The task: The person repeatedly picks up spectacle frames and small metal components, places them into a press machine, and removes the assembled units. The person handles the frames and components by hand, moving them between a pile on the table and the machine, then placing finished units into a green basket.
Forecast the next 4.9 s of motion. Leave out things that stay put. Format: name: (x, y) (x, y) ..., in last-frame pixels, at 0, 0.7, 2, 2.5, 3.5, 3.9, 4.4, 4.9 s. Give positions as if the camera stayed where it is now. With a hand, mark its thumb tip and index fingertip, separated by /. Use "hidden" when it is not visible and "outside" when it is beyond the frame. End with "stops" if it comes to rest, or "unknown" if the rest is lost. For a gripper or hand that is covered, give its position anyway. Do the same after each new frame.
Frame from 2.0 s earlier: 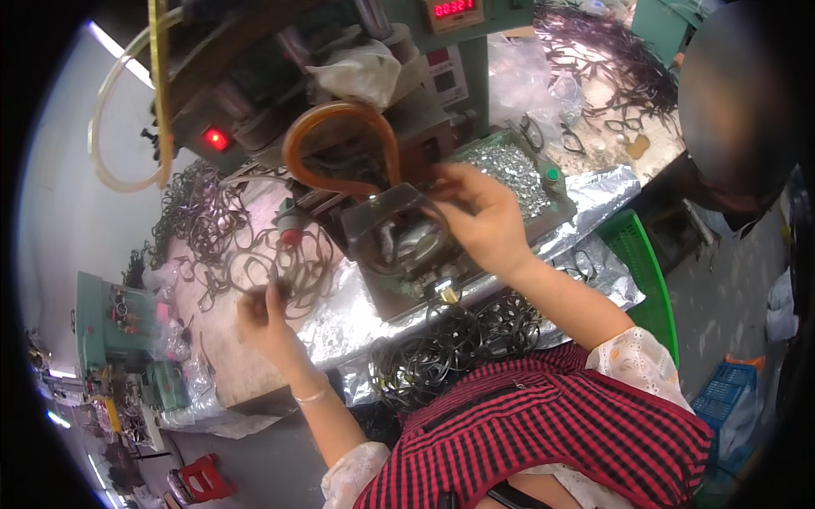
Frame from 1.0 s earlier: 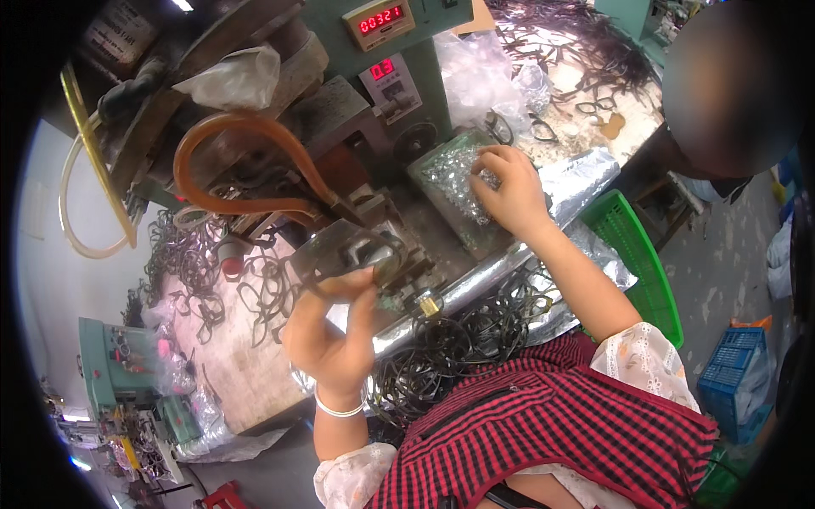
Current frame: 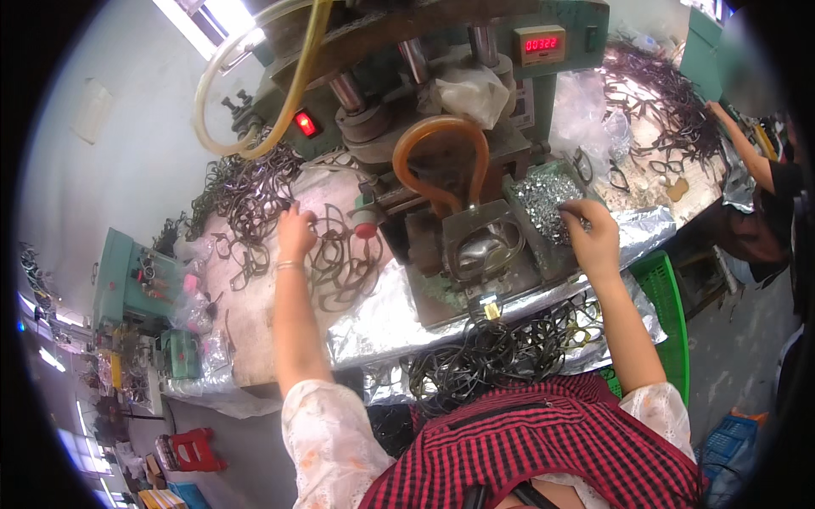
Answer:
dark spectacle frame: (484, 242) (460, 242) hidden hidden hidden hidden hidden hidden
dark spectacle frame: (325, 235) (326, 267) (427, 245) (486, 218) (450, 261) hidden hidden hidden
dark spectacle frame: hidden hidden hidden (308, 276) (301, 258) (422, 232) (418, 245) (425, 241)
left hand: (306, 231)/(310, 217) (309, 276)/(308, 270) (452, 295)/(440, 277) (306, 278)/(301, 277) (309, 271)/(296, 260) (437, 277)/(422, 266) (430, 274)/(426, 255) (319, 230)/(301, 238)
right hand: (571, 215)/(569, 204) (490, 228)/(494, 195) (528, 208)/(526, 198) (546, 203)/(544, 192) (484, 227)/(485, 189) (543, 221)/(542, 201) (558, 201)/(557, 195) (542, 199)/(544, 189)

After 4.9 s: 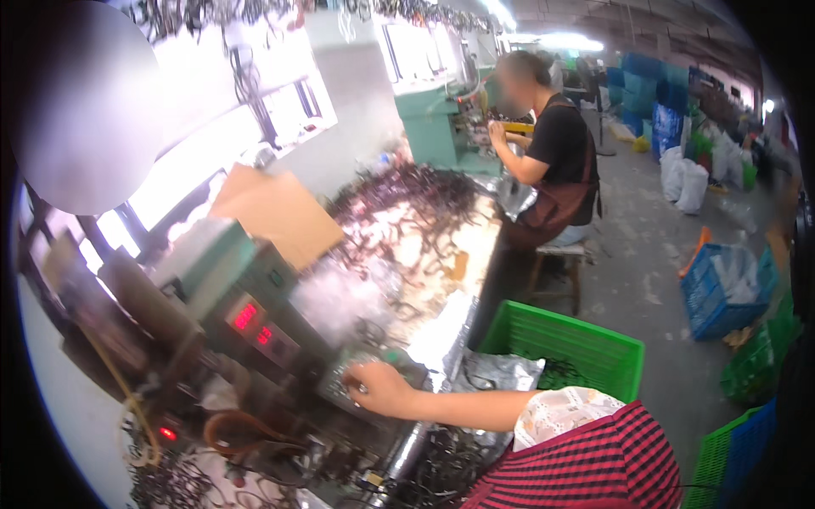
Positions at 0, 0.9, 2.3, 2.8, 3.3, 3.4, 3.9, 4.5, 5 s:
dark spectacle frame: hidden outside (314, 454) (307, 451) (307, 451) (307, 451) (302, 469) hidden hidden
dark spectacle frame: hidden hidden outside outside outside outside outside (288, 460) (307, 455)
left hand: (235, 496)/(228, 507) outside (335, 480)/(314, 471) outside outside outside outside (314, 480)/(300, 476) (330, 505)/(299, 502)
right hand: (351, 388)/(348, 380) (326, 436)/(312, 411) (370, 374)/(365, 371) (361, 385)/(352, 381) (401, 382)/(392, 378) (364, 407)/(351, 404) (316, 441)/(302, 411) (374, 390)/(371, 384) (372, 373)/(366, 368)

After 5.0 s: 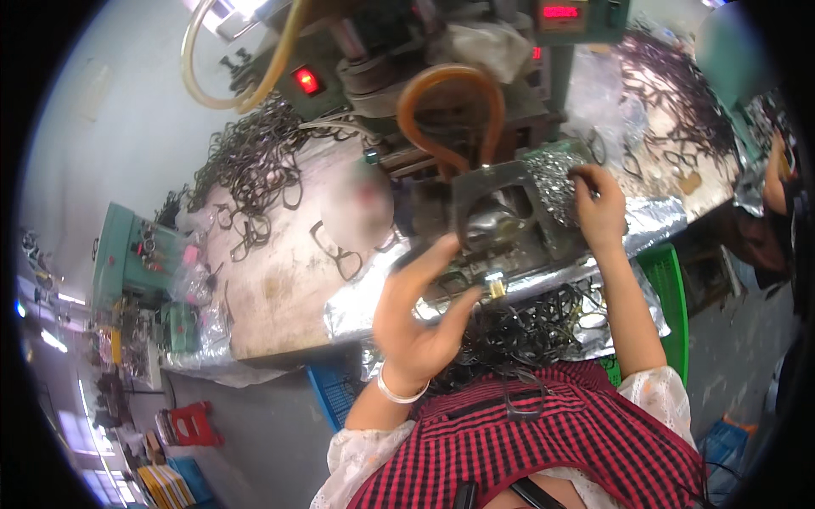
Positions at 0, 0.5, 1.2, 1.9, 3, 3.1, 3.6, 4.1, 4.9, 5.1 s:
dark spectacle frame: (497, 207) (497, 207) (471, 211) hidden hidden hidden hidden hidden hidden hidden
dark spectacle frame: (336, 251) (339, 244) (326, 270) (375, 243) (484, 209) (484, 209) (484, 209) (466, 210) hidden hidden
dark spectacle frame: hidden hidden hidden hidden (364, 217) (364, 217) (343, 223) (321, 233) (428, 209) (434, 205)
left hand: (449, 283)/(422, 257) (317, 235)/(328, 257) (339, 267)/(327, 281) (377, 286)/(341, 264) (281, 256)/(271, 247) (322, 216)/(322, 206) (370, 229)/(361, 227) (326, 249)/(319, 244) (463, 245)/(449, 235) (461, 246)/(449, 230)
right hand: (576, 178)/(574, 169) (565, 182)/(564, 172) (505, 194)/(506, 163) (525, 217)/(522, 182) (572, 193)/(572, 180) (558, 188)/(557, 175) (605, 225)/(602, 213) (498, 197)/(503, 161) (564, 193)/(570, 187) (577, 178)/(580, 175)

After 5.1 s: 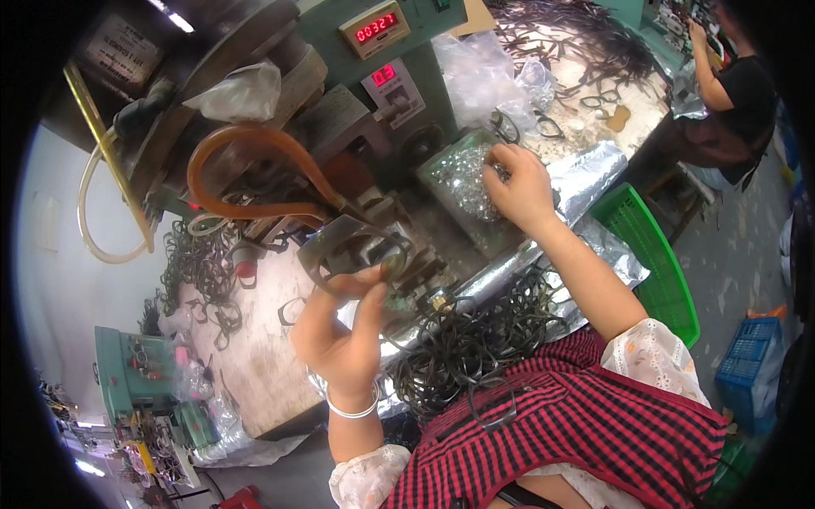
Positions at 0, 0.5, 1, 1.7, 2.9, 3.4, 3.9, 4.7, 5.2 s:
dark spectacle frame: (353, 255) (413, 237) (413, 237) (377, 255) hidden hidden hidden hidden hidden
dark spectacle frame: (293, 312) (293, 312) (284, 299) (290, 305) (344, 270) (358, 265) (395, 252) (395, 252) (378, 282)
dark spectacle frame: hidden hidden hidden hidden hidden hidden (285, 289) (278, 314) (256, 313)
left hand: (375, 289)/(356, 281) (283, 372)/(264, 367) (294, 306)/(289, 303) (283, 317)/(282, 310) (372, 297)/(341, 284) (381, 300)/(350, 284) (289, 293)/(289, 291) (259, 307)/(272, 310) (258, 328)/(244, 324)
right hand: (487, 170)/(491, 166) (489, 183)/(493, 176) (520, 190)/(515, 180) (402, 232)/(400, 193) (489, 161)/(491, 155) (457, 190)/(454, 184) (478, 182)/(474, 169) (489, 223)/(477, 206) (395, 229)/(390, 193)

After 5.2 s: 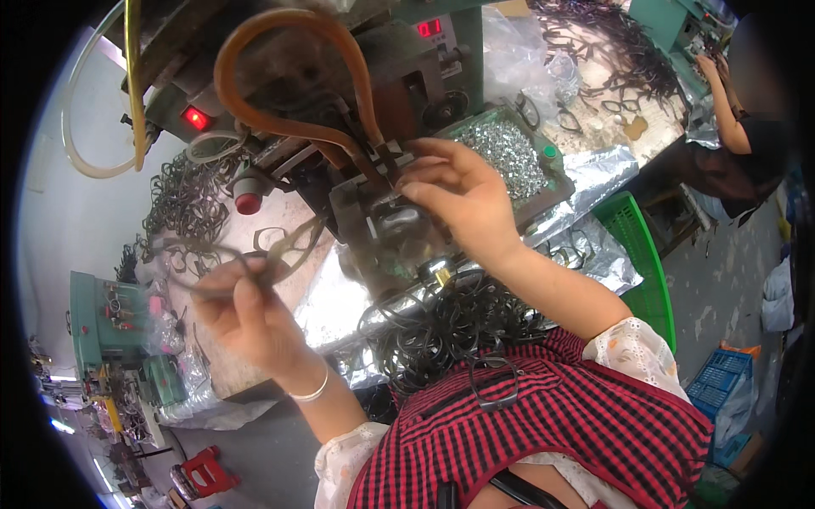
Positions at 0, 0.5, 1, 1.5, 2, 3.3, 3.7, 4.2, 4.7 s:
dark spectacle frame: (242, 261) (364, 207) (371, 211) (411, 189) (411, 189) hidden hidden hidden hidden
dark spectacle frame: (283, 238) (283, 238) (283, 238) (283, 238) (271, 245) (379, 205) (403, 198) stops
dark spectacle frame: hidden hidden hidden hidden hidden hidden hidden (215, 201) (269, 236)
bunch of dark spectacle frames: hidden hidden hidden hidden hidden hidden hidden (212, 210) (257, 288)
left hand: (247, 276)/(231, 270) (385, 247)/(366, 240) (395, 259)/(373, 240) (275, 251)/(273, 232) (270, 250)/(263, 254) (390, 253)/(371, 238) (345, 257)/(321, 243) (224, 187)/(214, 193) (272, 243)/(268, 243)
right hand: (416, 185)/(415, 148) (505, 173)/(504, 159) (505, 151)/(507, 145) (488, 157)/(487, 147) (530, 199)/(525, 187) (501, 153)/(505, 148) (532, 141)/(527, 127) (552, 159)/(554, 155) (493, 184)/(487, 165)

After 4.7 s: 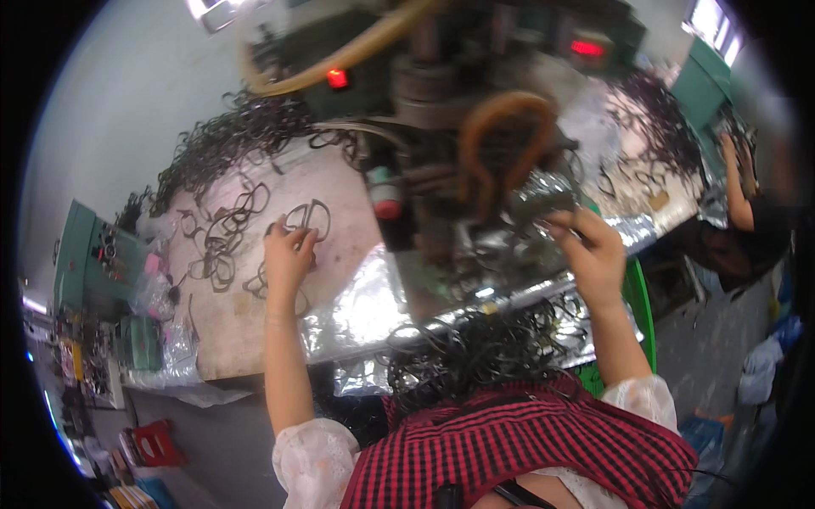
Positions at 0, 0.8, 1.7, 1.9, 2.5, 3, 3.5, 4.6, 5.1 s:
dark spectacle frame: (303, 224) (390, 244) (462, 228) (453, 241) (453, 241) (503, 227) (472, 250) hidden hidden
bunch of dark spectacle frames: (278, 274) (311, 262) stops
left hand: (307, 233)/(303, 231) (413, 277)/(402, 257) (475, 267)/(472, 248) (376, 286)/(353, 267) (338, 256)/(309, 235) (344, 271)/(334, 254) (369, 305)/(381, 271) (406, 200)/(358, 172) (374, 233)/(344, 193)
right hand: (555, 231)/(554, 213) (543, 257)/(542, 211) (546, 206)/(547, 194) (573, 226)/(575, 218) (588, 242)/(586, 233) (522, 216)/(520, 205) (509, 225)/(511, 200) (547, 217)/(547, 187) (576, 227)/(578, 202)

